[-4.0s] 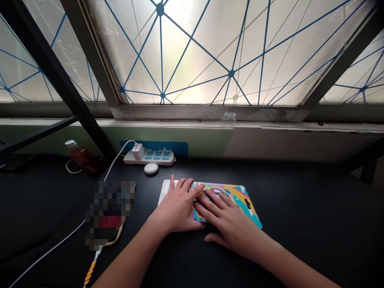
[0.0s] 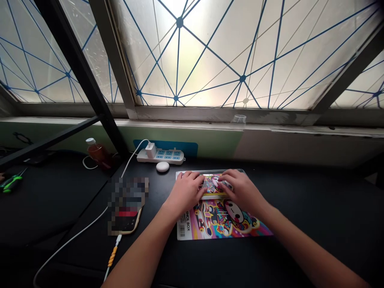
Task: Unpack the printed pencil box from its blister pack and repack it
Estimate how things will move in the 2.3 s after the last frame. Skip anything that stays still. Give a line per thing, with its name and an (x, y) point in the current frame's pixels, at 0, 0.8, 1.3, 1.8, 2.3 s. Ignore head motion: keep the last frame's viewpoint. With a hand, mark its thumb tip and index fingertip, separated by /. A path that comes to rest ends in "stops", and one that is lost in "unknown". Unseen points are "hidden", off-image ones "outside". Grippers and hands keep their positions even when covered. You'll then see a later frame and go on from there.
printed green pencil box: (211, 185) (213, 179) (222, 223) (225, 224) (229, 226)
left hand: (206, 188)/(207, 180) (194, 182)/(196, 173) (194, 239)/(200, 217) (196, 240)/(194, 204) (196, 240)/(187, 201)
right hand: (219, 184)/(217, 184) (230, 186)/(229, 179) (254, 237)/(242, 228) (237, 245)/(232, 216) (253, 198)/(249, 190)

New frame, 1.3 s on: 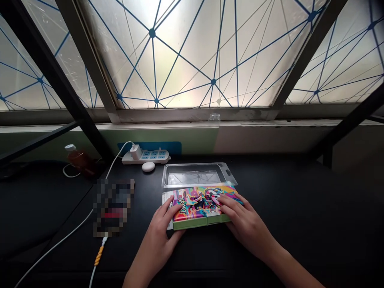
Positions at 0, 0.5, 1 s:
left hand: (178, 226)/(182, 205) (180, 226)/(176, 194) (180, 227)/(170, 193)
right hand: (227, 214)/(217, 209) (214, 224)/(210, 200) (226, 182)/(223, 177)

